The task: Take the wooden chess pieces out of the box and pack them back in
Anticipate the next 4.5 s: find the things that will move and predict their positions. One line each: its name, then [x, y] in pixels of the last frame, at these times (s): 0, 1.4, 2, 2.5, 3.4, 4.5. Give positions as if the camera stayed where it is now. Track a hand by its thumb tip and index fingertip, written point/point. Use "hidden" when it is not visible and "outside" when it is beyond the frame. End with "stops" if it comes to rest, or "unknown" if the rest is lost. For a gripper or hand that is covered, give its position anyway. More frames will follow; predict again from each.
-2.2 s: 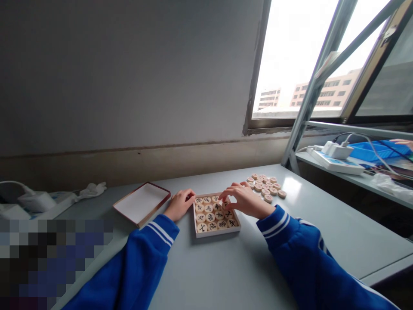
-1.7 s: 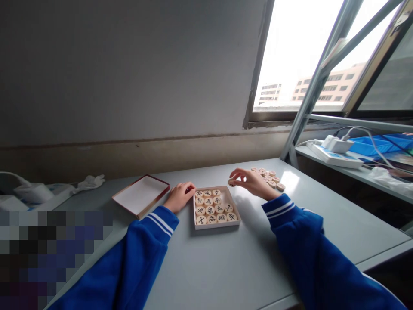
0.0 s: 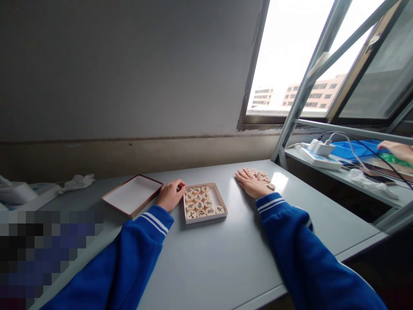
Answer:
round wooden chess piece: [219, 209] [223, 189] hidden hidden hidden hidden
round wooden chess piece: [210, 211] [210, 211] [210, 211] [207, 212] [237, 180] hidden
round wooden chess piece: [207, 204] [207, 204] [207, 204] [207, 204] [207, 204] [229, 175]
right hand: [239, 183]/[233, 176] [222, 190]/[220, 188] [239, 181]/[238, 181] [214, 215]/[212, 209] [237, 180]/[239, 176] [228, 175]/[231, 174]

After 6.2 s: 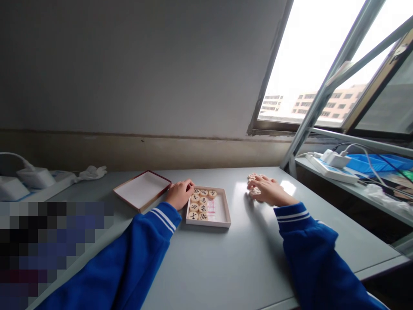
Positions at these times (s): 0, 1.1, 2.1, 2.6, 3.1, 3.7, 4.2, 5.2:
round wooden chess piece: [212, 195] [250, 200] hidden hidden hidden hidden hidden hidden
round wooden chess piece: [203, 194] [203, 194] [202, 195] [229, 189] hidden hidden hidden hidden
round wooden chess piece: [203, 201] [203, 201] [203, 201] [203, 201] [204, 201] [242, 191] [242, 191] hidden
right hand: [251, 194]/[248, 190] [252, 203]/[251, 197] [207, 199]/[199, 193] [230, 192]/[230, 188] [206, 208]/[201, 200] [239, 192]/[235, 182] [210, 220]/[200, 210] [239, 194]/[232, 187]

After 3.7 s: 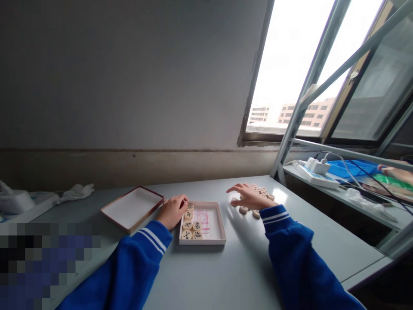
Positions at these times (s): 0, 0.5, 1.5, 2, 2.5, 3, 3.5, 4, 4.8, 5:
round wooden chess piece: [197, 234] [197, 234] [197, 234] [194, 234] [226, 198] hidden hidden hidden hidden hidden
round wooden chess piece: [190, 208] [190, 208] [190, 208] [190, 208] [190, 208] [190, 208] [191, 207] [233, 193] hidden hidden
right hand: [232, 202]/[227, 193] [204, 234]/[193, 225] [232, 204]/[226, 197] [199, 239]/[191, 236] [228, 198]/[227, 193] [225, 194]/[223, 196] [194, 213]/[188, 206] [231, 191]/[235, 191] [211, 199]/[207, 197] [190, 230]/[181, 219]

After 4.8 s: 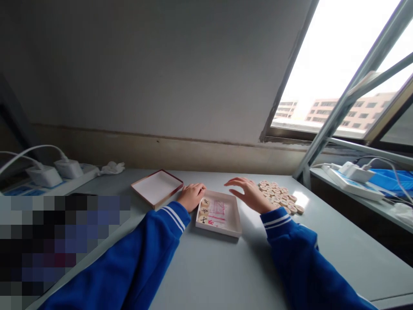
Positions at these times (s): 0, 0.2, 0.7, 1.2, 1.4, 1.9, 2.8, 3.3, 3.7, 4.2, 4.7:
white square box tray: [219, 214] [219, 214] [215, 217] [215, 221] [214, 221] [214, 217] [213, 218] [213, 218] [213, 218] [213, 213] [212, 209]
folded red-printed plastic chessboard sheet: [216, 213] [216, 213] [216, 213] [216, 213] [216, 213] [216, 213] [216, 213] [216, 213] [216, 213] [212, 214] [269, 220]
round wooden chess piece: [205, 203] [203, 205] [234, 184] hidden hidden hidden hidden hidden hidden hidden hidden
round wooden chess piece: [205, 212] [205, 212] [205, 212] [205, 212] [204, 212] [253, 184] hidden hidden hidden hidden hidden
round wooden chess piece: [203, 220] [203, 220] [203, 220] [203, 220] [203, 220] [203, 220] [215, 195] [252, 188] hidden hidden hidden
left hand: [203, 189]/[206, 192] [204, 189]/[205, 194] [203, 190]/[205, 194] [203, 190]/[205, 194] [203, 190]/[205, 194] [203, 190]/[205, 194] [204, 190]/[205, 195] [203, 190]/[205, 195] [203, 190]/[205, 194] [199, 189]/[199, 192] [197, 184]/[197, 185]
right hand: [230, 190]/[225, 188] [207, 216]/[200, 204] [234, 187]/[231, 182] [208, 216]/[201, 207] [202, 219]/[200, 214] [252, 185]/[250, 184] [215, 200]/[215, 193] [251, 185]/[251, 179] [242, 183]/[238, 180] [212, 213]/[208, 206] [260, 198]/[256, 198]

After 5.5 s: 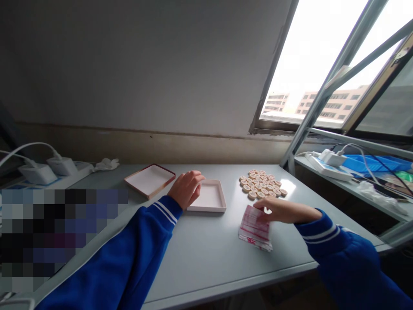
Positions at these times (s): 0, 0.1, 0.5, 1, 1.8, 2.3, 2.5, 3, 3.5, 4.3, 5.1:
white square box tray: [206, 197] [206, 197] [206, 197] [210, 196] [209, 196] [210, 197] [209, 197] [209, 197] [206, 196] [206, 196] [211, 205]
folded red-printed plastic chessboard sheet: [256, 227] [245, 220] [209, 195] [208, 192] [207, 194] [212, 197] [211, 195] [211, 194] [214, 208] stops
left hand: [198, 185]/[204, 180] [202, 192]/[209, 185] [203, 193]/[204, 189] [208, 205]/[201, 200] [209, 209]/[205, 202] [210, 205]/[209, 196] [209, 203]/[208, 197] [208, 202]/[204, 203] [195, 177]/[192, 167] [205, 190]/[203, 177] [204, 184]/[204, 183]

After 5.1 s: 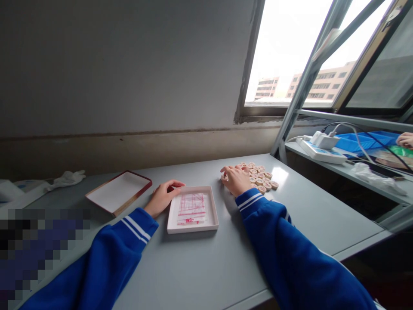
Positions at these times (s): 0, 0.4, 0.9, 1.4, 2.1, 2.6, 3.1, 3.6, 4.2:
white square box tray: [193, 211] [195, 215] [195, 217] stops
round wooden chess piece: [224, 178] [185, 196] [186, 227] [185, 228] [189, 196] [188, 195] [185, 199] [184, 199] [182, 196]
left hand: [182, 189]/[184, 187] [184, 190]/[188, 190] [184, 191]/[187, 191] [184, 192]/[187, 191] [185, 192]/[187, 191] [185, 191]/[187, 193] [185, 191]/[187, 193] [185, 192]/[188, 192] [186, 199]/[189, 192]
right hand: [225, 176]/[222, 173] [198, 191]/[191, 189] [186, 220]/[180, 214] [186, 229]/[182, 226] [192, 198]/[191, 196] [193, 196]/[191, 197] [189, 200]/[187, 199] [188, 201]/[187, 199] [194, 215]/[189, 208]

